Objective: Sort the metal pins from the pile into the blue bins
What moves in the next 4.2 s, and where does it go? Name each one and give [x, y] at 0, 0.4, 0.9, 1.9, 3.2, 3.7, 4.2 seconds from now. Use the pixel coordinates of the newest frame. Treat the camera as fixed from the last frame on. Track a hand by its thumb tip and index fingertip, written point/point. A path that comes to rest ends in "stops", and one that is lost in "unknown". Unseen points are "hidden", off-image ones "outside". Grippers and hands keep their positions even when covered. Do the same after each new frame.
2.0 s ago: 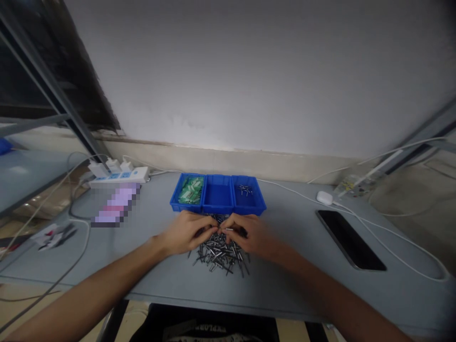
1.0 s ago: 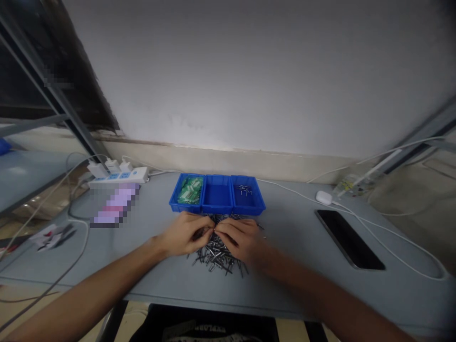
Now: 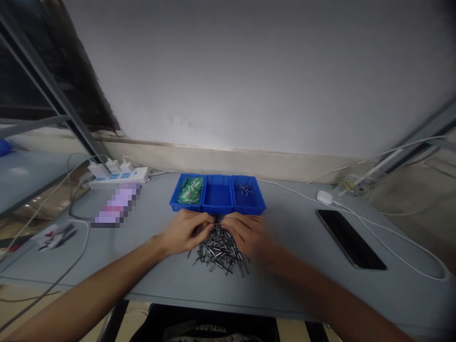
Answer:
metal pin: [217, 223] [218, 226] [226, 220] hidden hidden hidden hidden
right hand: [229, 224]/[220, 227] [227, 227]/[216, 228] [235, 221]/[223, 221] [231, 228]/[224, 228] [220, 230]/[218, 224] [224, 224]/[222, 225] [230, 218]/[229, 225]

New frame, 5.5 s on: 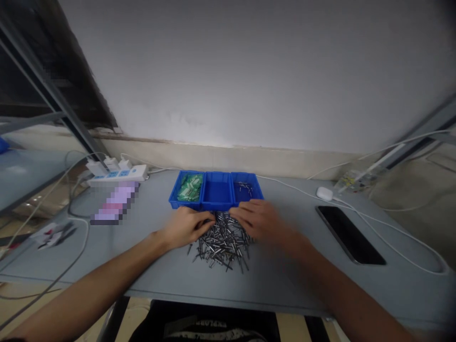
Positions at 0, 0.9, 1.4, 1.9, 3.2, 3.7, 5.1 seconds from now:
metal pin: hidden [220, 223] [214, 224] [216, 222] [217, 223] [235, 211] hidden
right hand: [237, 212]/[230, 212] [230, 219]/[225, 224] [217, 230]/[216, 228] [220, 223]/[218, 224] [218, 224]/[224, 230] [244, 210]/[235, 213] [218, 230]/[220, 233]

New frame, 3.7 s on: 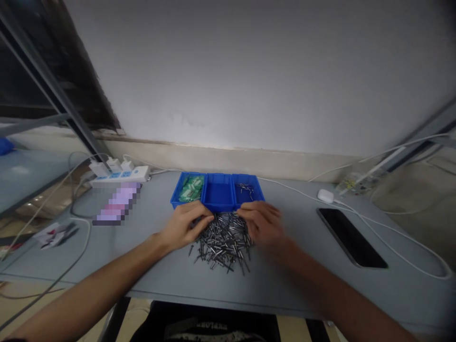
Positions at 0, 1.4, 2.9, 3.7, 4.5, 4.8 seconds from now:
metal pin: hidden [217, 228] [221, 220] [242, 208] hidden hidden
left hand: [211, 218]/[212, 221] [215, 231]/[218, 228] [214, 222]/[213, 225] [210, 219]/[212, 220] [214, 227]/[215, 228] [214, 227]/[218, 226]
right hand: [246, 211]/[237, 215] [220, 232]/[222, 234] [235, 216]/[230, 223] [246, 206]/[241, 205] [228, 241]/[226, 244] [228, 232]/[225, 234]

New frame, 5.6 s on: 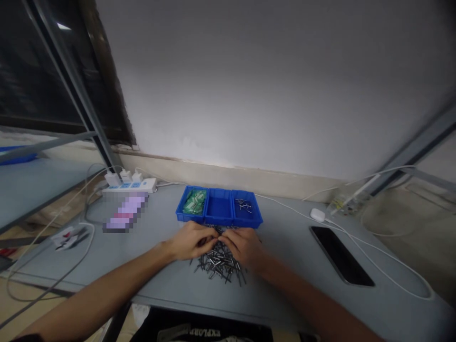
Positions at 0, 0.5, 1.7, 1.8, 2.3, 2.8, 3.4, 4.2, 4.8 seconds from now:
left hand: [216, 241]/[216, 244] [217, 237]/[217, 239] [218, 241]/[217, 243] [217, 238]/[217, 241] [215, 234]/[216, 235] [214, 235]/[216, 235] [215, 235]/[217, 234] [218, 236]/[220, 232] [217, 235]/[217, 236]
right hand: [221, 238]/[226, 245] [227, 233]/[224, 236] [222, 238]/[226, 244] [224, 236]/[226, 241] [256, 204]/[257, 197] [225, 242]/[226, 239] [225, 237]/[224, 238] [227, 232]/[223, 233] [223, 235]/[218, 230]

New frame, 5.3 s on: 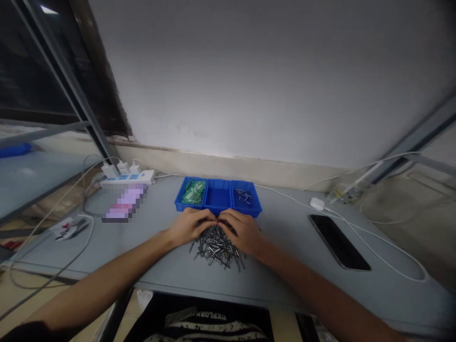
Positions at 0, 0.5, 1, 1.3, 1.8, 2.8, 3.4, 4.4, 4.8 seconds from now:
metal pin: [217, 221] [219, 220] [219, 221] [220, 218] [218, 223] [247, 194] hidden hidden hidden
left hand: [215, 222]/[216, 224] [216, 220]/[214, 221] [216, 222]/[218, 223] [214, 219]/[215, 219] [214, 226]/[217, 226] [215, 230]/[214, 232] [213, 239]/[213, 237] [214, 224]/[214, 223] [216, 231]/[218, 228]
right hand: [220, 223]/[217, 222] [223, 220]/[220, 222] [221, 221]/[220, 223] [226, 217]/[224, 220] [222, 223]/[220, 225] [249, 196]/[247, 191] [223, 237]/[224, 236] [223, 229]/[223, 231] [223, 230]/[226, 236]

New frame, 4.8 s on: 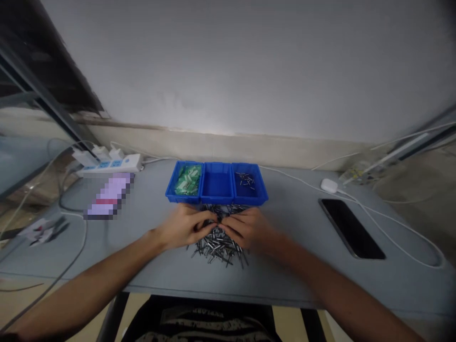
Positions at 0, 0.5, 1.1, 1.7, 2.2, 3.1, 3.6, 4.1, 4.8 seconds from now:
metal pin: [218, 223] [218, 224] [219, 222] [219, 219] [221, 210] [217, 211] [220, 212] [218, 214] [251, 189]
left hand: [214, 227]/[217, 224] [210, 230]/[217, 230] [208, 220]/[219, 220] [212, 221]/[216, 221] [217, 213]/[214, 218] [212, 214]/[213, 217] [213, 215]/[214, 217] [213, 216]/[213, 218] [209, 209]/[212, 209]
right hand: [222, 227]/[226, 231] [223, 229]/[219, 225] [227, 229]/[219, 226] [232, 219]/[223, 223] [226, 210]/[226, 217] [221, 209]/[219, 214] [226, 211]/[224, 218] [225, 211]/[222, 217] [254, 189]/[249, 191]

